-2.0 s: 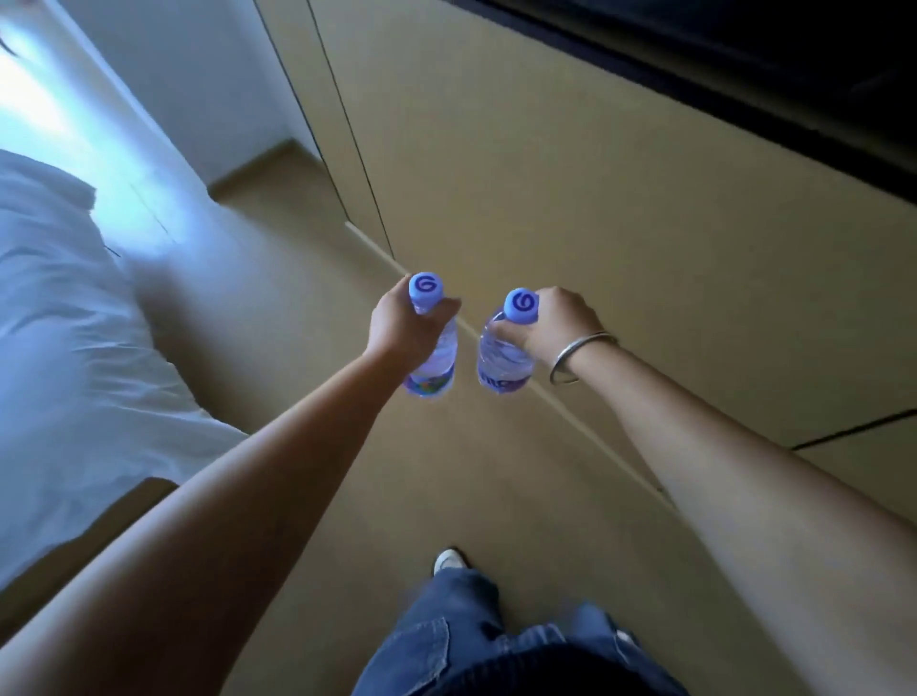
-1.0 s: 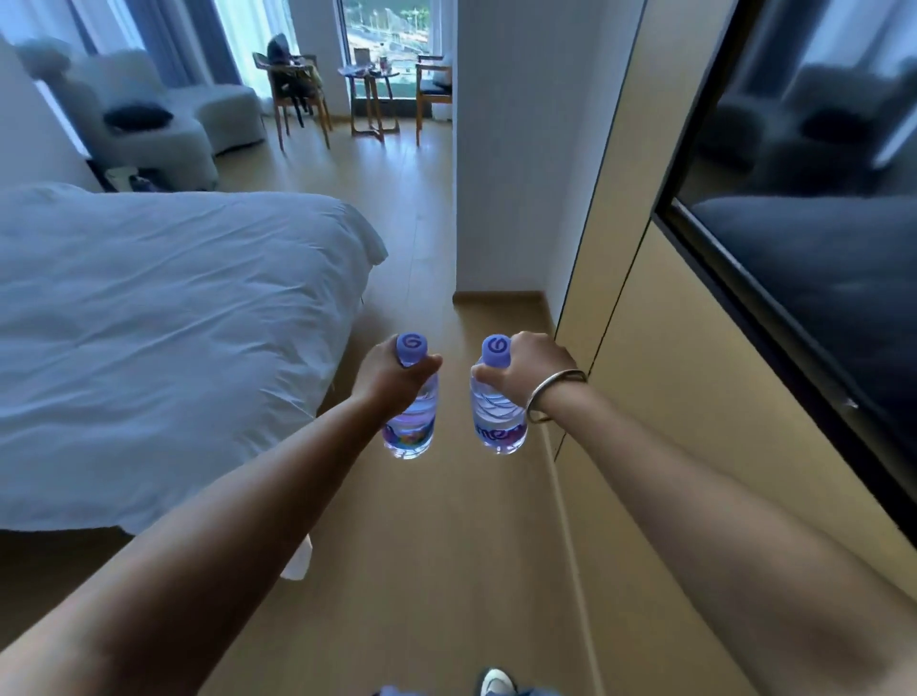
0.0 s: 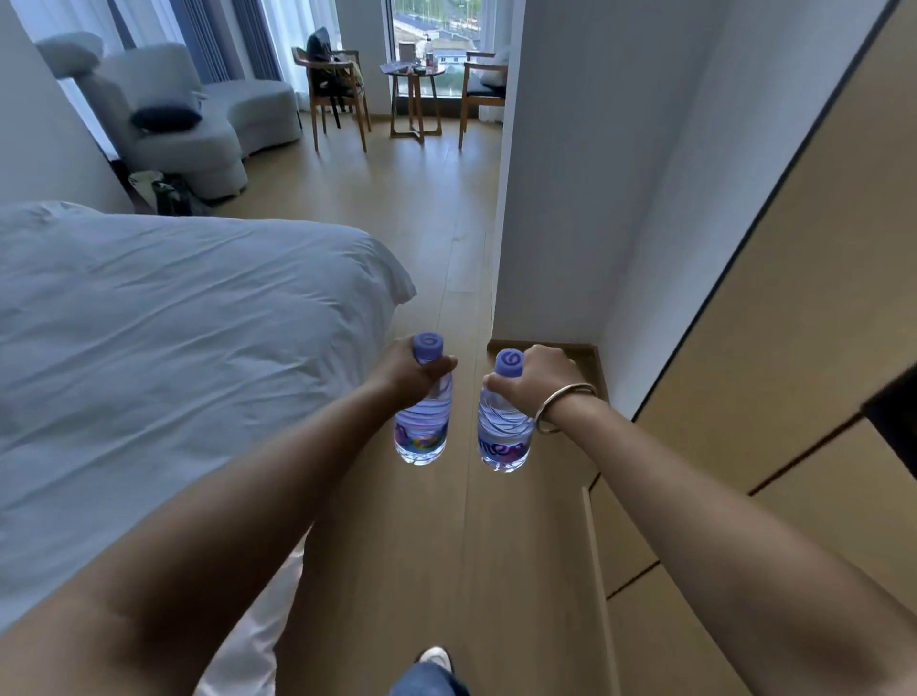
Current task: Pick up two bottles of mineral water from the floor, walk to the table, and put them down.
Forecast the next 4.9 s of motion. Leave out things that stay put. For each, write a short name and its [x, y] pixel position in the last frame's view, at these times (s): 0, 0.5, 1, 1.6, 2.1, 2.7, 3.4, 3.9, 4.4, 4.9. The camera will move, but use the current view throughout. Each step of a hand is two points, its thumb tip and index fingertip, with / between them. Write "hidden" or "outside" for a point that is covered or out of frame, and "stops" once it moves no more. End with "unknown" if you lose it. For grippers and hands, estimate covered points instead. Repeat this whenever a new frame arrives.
water bottle with purple cap and colorful label: [423, 403] [431, 281] [441, 200] [409, 143] [402, 123] [411, 89] [435, 64] [472, 53] [511, 38] [541, 32]
water bottle with purple cap and colorful label: [506, 415] [486, 282] [488, 187] [442, 142] [434, 121] [439, 88] [453, 62] [486, 52] [522, 41] [553, 39]
left hand: [453, 356]/[438, 367] [454, 255]/[442, 262] [454, 174]/[443, 188] [421, 128]/[412, 138] [412, 111]/[406, 120] [419, 76]/[414, 83] [445, 57]/[440, 60] [482, 46]/[477, 50] [522, 35]/[515, 36] [555, 38]/[548, 36]
right hand: [484, 375]/[514, 384] [470, 254]/[491, 262] [476, 171]/[493, 171] [434, 131]/[447, 134] [429, 111]/[439, 112] [438, 82]/[446, 79] [456, 60]/[462, 56] [490, 47]/[495, 46] [526, 37]/[530, 37] [560, 39]/[560, 38]

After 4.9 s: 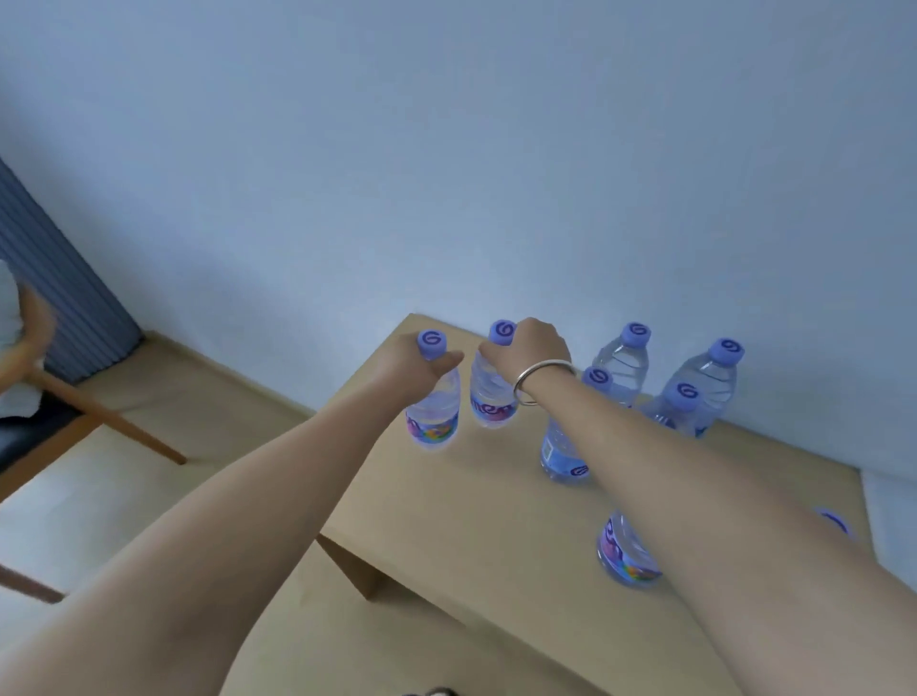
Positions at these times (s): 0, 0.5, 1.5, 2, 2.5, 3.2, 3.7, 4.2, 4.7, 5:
water bottle with purple cap and colorful label: [433, 393] [452, 382] [497, 500] hidden hidden hidden hidden hidden hidden hidden
water bottle with purple cap and colorful label: [494, 377] [509, 371] [567, 484] hidden hidden hidden hidden hidden hidden hidden
left hand: [457, 350]/[423, 363] [492, 364]/[459, 357] outside unknown
right hand: [485, 345]/[512, 354] [508, 337]/[532, 350] outside unknown

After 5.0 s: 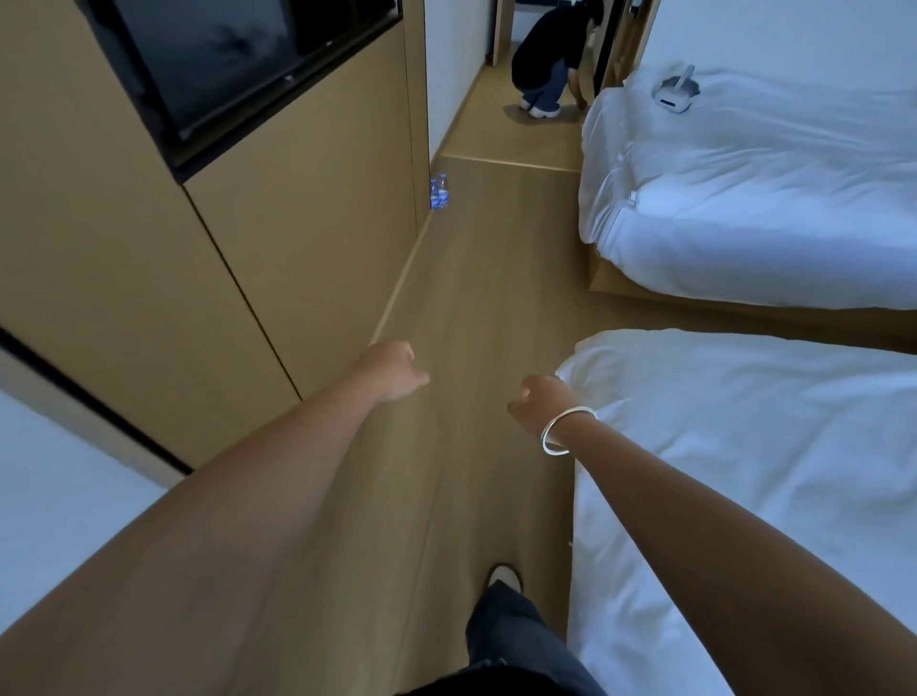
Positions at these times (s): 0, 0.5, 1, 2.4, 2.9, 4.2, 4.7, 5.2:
left hand: [430, 372]/[411, 354] [505, 264]/[486, 253] [494, 186]/[482, 186] [473, 100]/[467, 101] [454, 84]/[453, 93] [452, 170]/[439, 178] unknown
right hand: [515, 401]/[521, 400] [557, 285]/[561, 291] [541, 201]/[546, 207] [505, 103]/[508, 111] [483, 81]/[487, 89] [463, 158]/[464, 164] unknown

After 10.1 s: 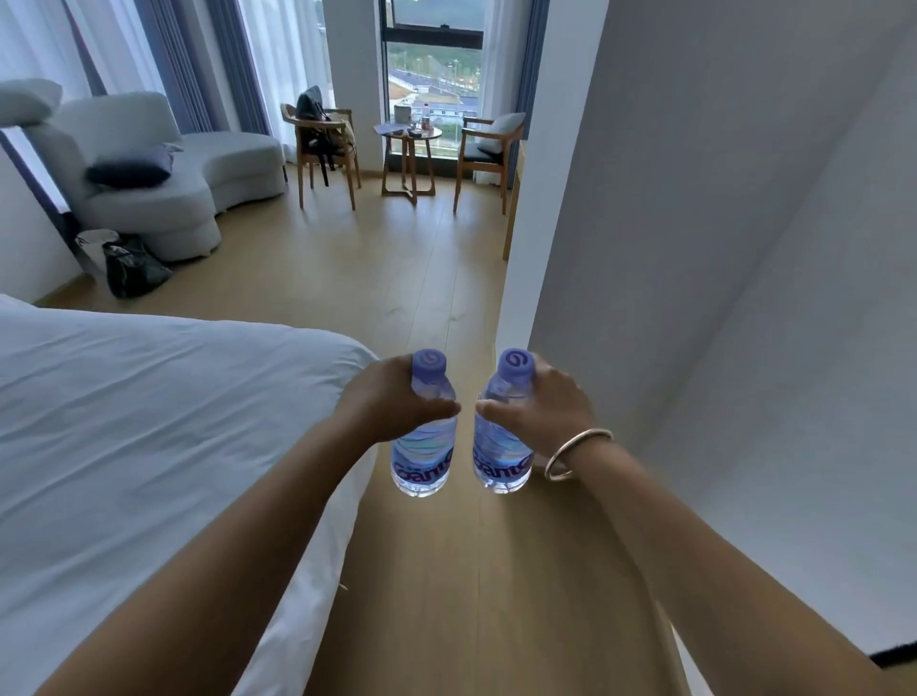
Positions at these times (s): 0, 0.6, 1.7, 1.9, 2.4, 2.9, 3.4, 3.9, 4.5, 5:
water bottle with purple cap and blue label: [424, 426] [411, 265] [435, 168] [441, 165] [448, 143] [458, 137] [486, 124] [521, 110] [544, 116] [546, 117]
water bottle with purple cap and blue label: [506, 425] [462, 273] [469, 177] [471, 175] [473, 149] [482, 138] [507, 124] [539, 111] [557, 117] [557, 117]
left hand: [460, 399]/[438, 388] [433, 257]/[420, 248] [444, 170]/[434, 168] [448, 167]/[440, 166] [459, 148]/[451, 143] [467, 145]/[462, 139] [495, 130]/[490, 129] [529, 117]/[524, 112] [550, 125]/[549, 124] [550, 127]/[554, 125]
right hand: [478, 398]/[501, 378] [444, 259]/[460, 252] [459, 169]/[468, 170] [462, 166]/[471, 169] [468, 147]/[475, 146] [481, 137]/[486, 140] [506, 124]/[512, 127] [540, 111]/[547, 113] [561, 123]/[565, 123] [560, 123]/[569, 123]

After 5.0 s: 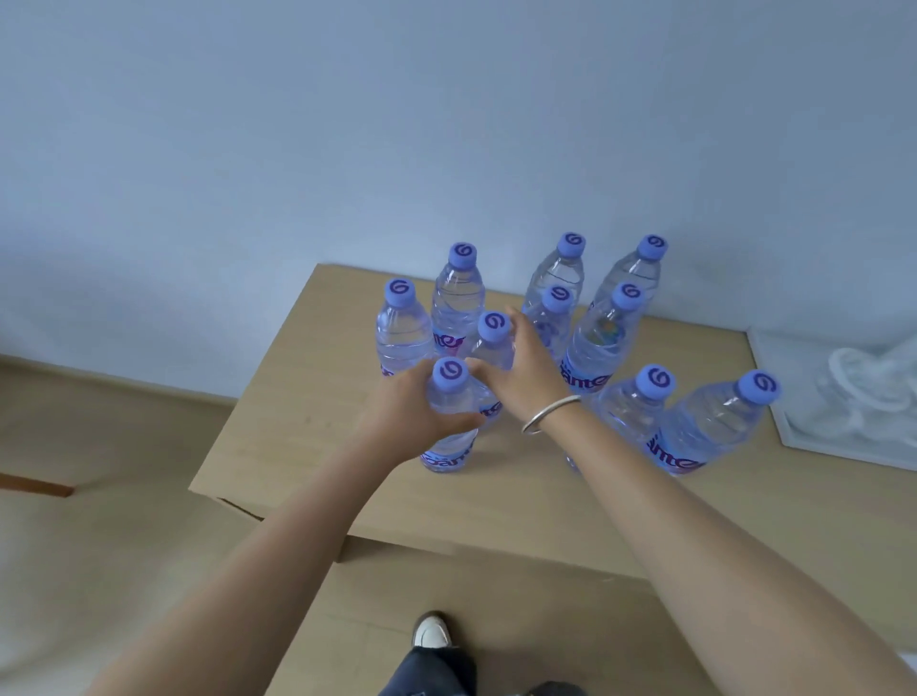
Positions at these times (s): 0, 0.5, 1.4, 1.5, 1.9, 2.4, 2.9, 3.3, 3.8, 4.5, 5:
water bottle with purple cap and blue label: [450, 418] [465, 442] hidden hidden hidden hidden hidden hidden hidden hidden hidden
water bottle with purple cap and blue label: [487, 367] [515, 394] hidden hidden hidden hidden hidden hidden hidden hidden hidden
left hand: [480, 414]/[460, 387] [596, 507]/[547, 496] outside outside unknown
right hand: [464, 359]/[486, 325] [628, 495]/[632, 457] unknown

